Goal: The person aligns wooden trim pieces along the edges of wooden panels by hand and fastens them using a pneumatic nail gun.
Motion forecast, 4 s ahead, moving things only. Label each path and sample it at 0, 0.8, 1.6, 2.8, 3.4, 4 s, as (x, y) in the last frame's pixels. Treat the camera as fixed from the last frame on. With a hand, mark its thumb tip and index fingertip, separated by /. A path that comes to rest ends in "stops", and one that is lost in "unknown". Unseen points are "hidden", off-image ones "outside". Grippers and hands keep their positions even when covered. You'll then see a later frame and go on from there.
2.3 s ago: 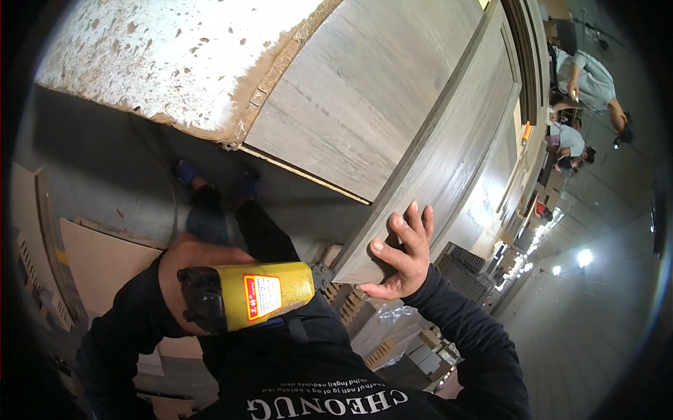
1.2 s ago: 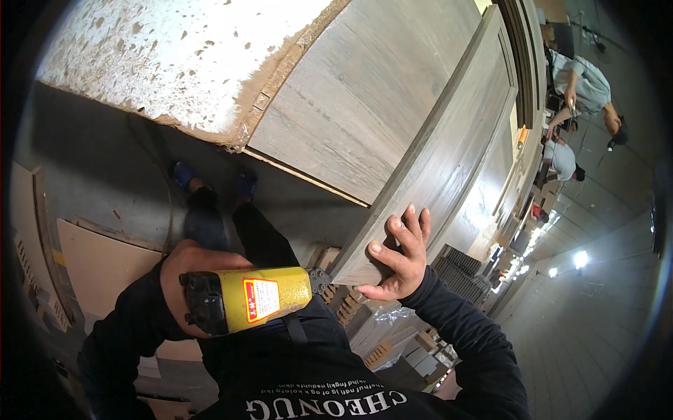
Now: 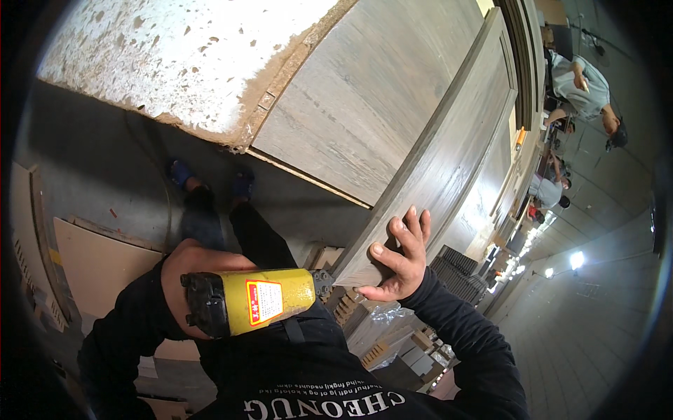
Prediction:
yellow pneumatic nail gun: (253, 299) (149, 96) hidden outside stops
grey wooden door panel with trim frame: (456, 155) (430, 145) (411, 113) (420, 142) (416, 154) (430, 152)
left hand: (235, 329)/(255, 280) (192, 136)/(191, 92) (368, 116)/(391, 95) (259, 196)/(239, 158) (289, 209)/(261, 158) (289, 212)/(261, 175)
right hand: (359, 287)/(368, 246) (323, 252)/(341, 200) (343, 218)/(340, 205) (325, 221)/(344, 163) (416, 175)/(446, 154) (334, 220)/(353, 177)

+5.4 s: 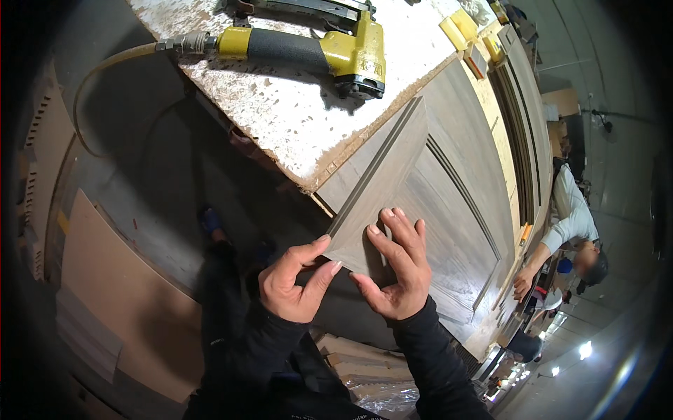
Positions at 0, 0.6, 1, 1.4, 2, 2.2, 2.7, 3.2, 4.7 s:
yellow pneumatic nail gun: (313, 44) (313, 44) (313, 44) (313, 44) (313, 44) (313, 44) (299, 112) (220, 241) (228, 251)
grey wooden door panel with trim frame: (431, 215) (431, 213) (432, 215) (433, 215) (436, 215) (439, 216) (446, 222) (443, 214) (443, 214)
left hand: (329, 266)/(322, 242) (335, 263)/(323, 246) (334, 266)/(325, 248) (334, 264)/(321, 253) (325, 259)/(315, 254) (293, 196)/(290, 172) (271, 153)/(312, 101) (205, 281)/(229, 240) (212, 283)/(237, 245)
right hand: (357, 274)/(373, 230) (358, 271)/(379, 229) (357, 273)/(378, 233) (356, 273)/(377, 234) (355, 271)/(363, 221) (356, 270)/(366, 218) (356, 278)/(372, 222) (355, 284)/(365, 228) (355, 288)/(365, 232)

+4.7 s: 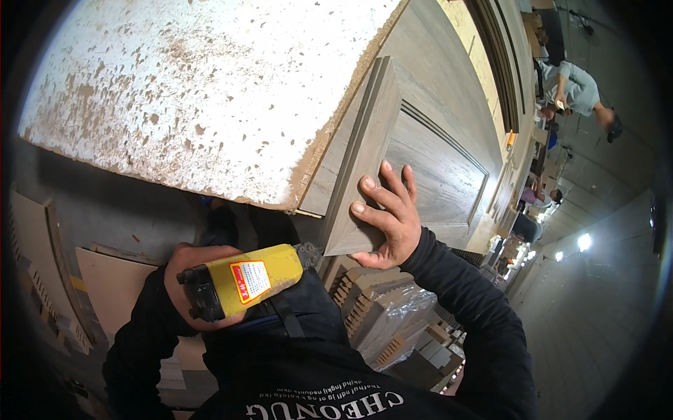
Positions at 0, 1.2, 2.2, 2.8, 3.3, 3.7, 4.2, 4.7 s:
yellow pneumatic nail gun: (244, 281) (245, 281) (142, 115) (122, 58) stops
grey wooden door panel with trim frame: (426, 168) (427, 170) (412, 183) (397, 163) (420, 201) (437, 167) stops
right hand: (357, 254)/(352, 204) (358, 256)/(353, 205) (301, 234)/(296, 177) (446, 194)/(441, 194) (410, 267)/(405, 265) (368, 292)/(365, 292) (370, 261)/(386, 236) (368, 258)/(383, 235)

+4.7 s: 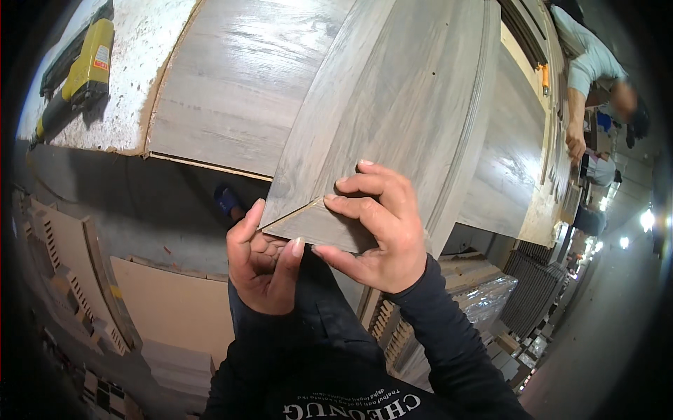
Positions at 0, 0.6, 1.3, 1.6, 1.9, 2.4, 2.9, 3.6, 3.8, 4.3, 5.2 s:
yellow pneumatic nail gun: (81, 69) (81, 69) (81, 69) (81, 69) (81, 69) hidden hidden hidden hidden hidden (104, 241)
grey wooden door panel with trim frame: (405, 92) (407, 92) (409, 74) (408, 70) (398, 67) (404, 73) (409, 71) (407, 71) (409, 70) (407, 65) (424, 76)
left hand: (293, 244)/(255, 202) (306, 241)/(275, 205) (310, 245)/(289, 227) (315, 245)/(292, 236) (319, 247)/(285, 230) (322, 248)/(302, 219) (324, 246)/(310, 217) (323, 248)/(306, 221) (322, 248)/(307, 222) (307, 244)/(295, 243) (99, 270)/(95, 211)
right hand: (328, 244)/(339, 204) (338, 246)/(345, 202) (323, 245)/(318, 166) (324, 242)/(314, 165) (338, 257)/(349, 155) (356, 255)/(371, 191) (358, 252)/(372, 198) (356, 252)/(366, 202) (356, 252)/(364, 202) (349, 250)/(353, 198) (348, 250)/(342, 204)

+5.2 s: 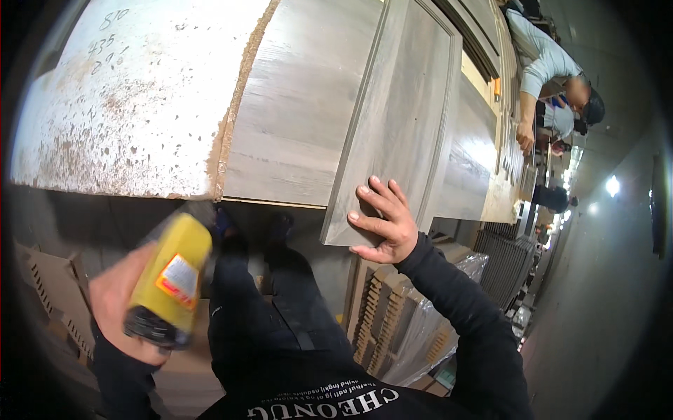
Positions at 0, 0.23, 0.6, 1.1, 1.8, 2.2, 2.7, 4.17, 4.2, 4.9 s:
yellow pneumatic nail gun: (171, 278) (220, 281) (246, 259) (252, 255) (252, 258) (254, 259) (252, 261) (101, 123) stops
grey wooden door panel with trim frame: (402, 115) (399, 116) (402, 117) (407, 117) (407, 118) (406, 118) (405, 112) (355, 98) (357, 99) (400, 116)
left hand: (173, 305)/(159, 253) (228, 304)/(222, 278) (254, 289)/(253, 256) (258, 281)/(260, 258) (258, 290)/(258, 257) (257, 290)/(258, 260) (255, 291)/(254, 261) (226, 203)/(221, 195) (227, 202)/(222, 195) (303, 232)/(297, 233)

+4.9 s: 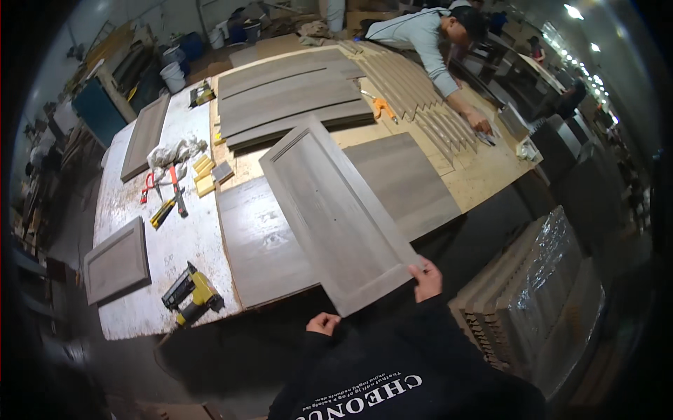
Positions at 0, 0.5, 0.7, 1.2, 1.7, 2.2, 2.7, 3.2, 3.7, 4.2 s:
grey wooden door panel with trim frame: (336, 213) (350, 186) (343, 180) (342, 192) (340, 185) (355, 188) (350, 200) (343, 198) (352, 201) (360, 205)
left hand: (333, 314)/(333, 316) (181, 176)/(173, 176) (183, 154)/(182, 155) (181, 153)/(182, 152) (173, 159)/(177, 161) (176, 198)/(183, 200) (158, 217)/(166, 214) (164, 203)/(171, 201) (164, 217)/(170, 215) (165, 225)/(170, 222)
right hand: (413, 266)/(419, 256) (440, 187)/(441, 170) (433, 174)/(434, 164) (440, 160)/(437, 152) (444, 149)/(438, 149) (450, 152)/(441, 153) (442, 152)/(435, 154) (436, 148)/(435, 151) (438, 141)/(435, 147) (443, 139)/(440, 143)

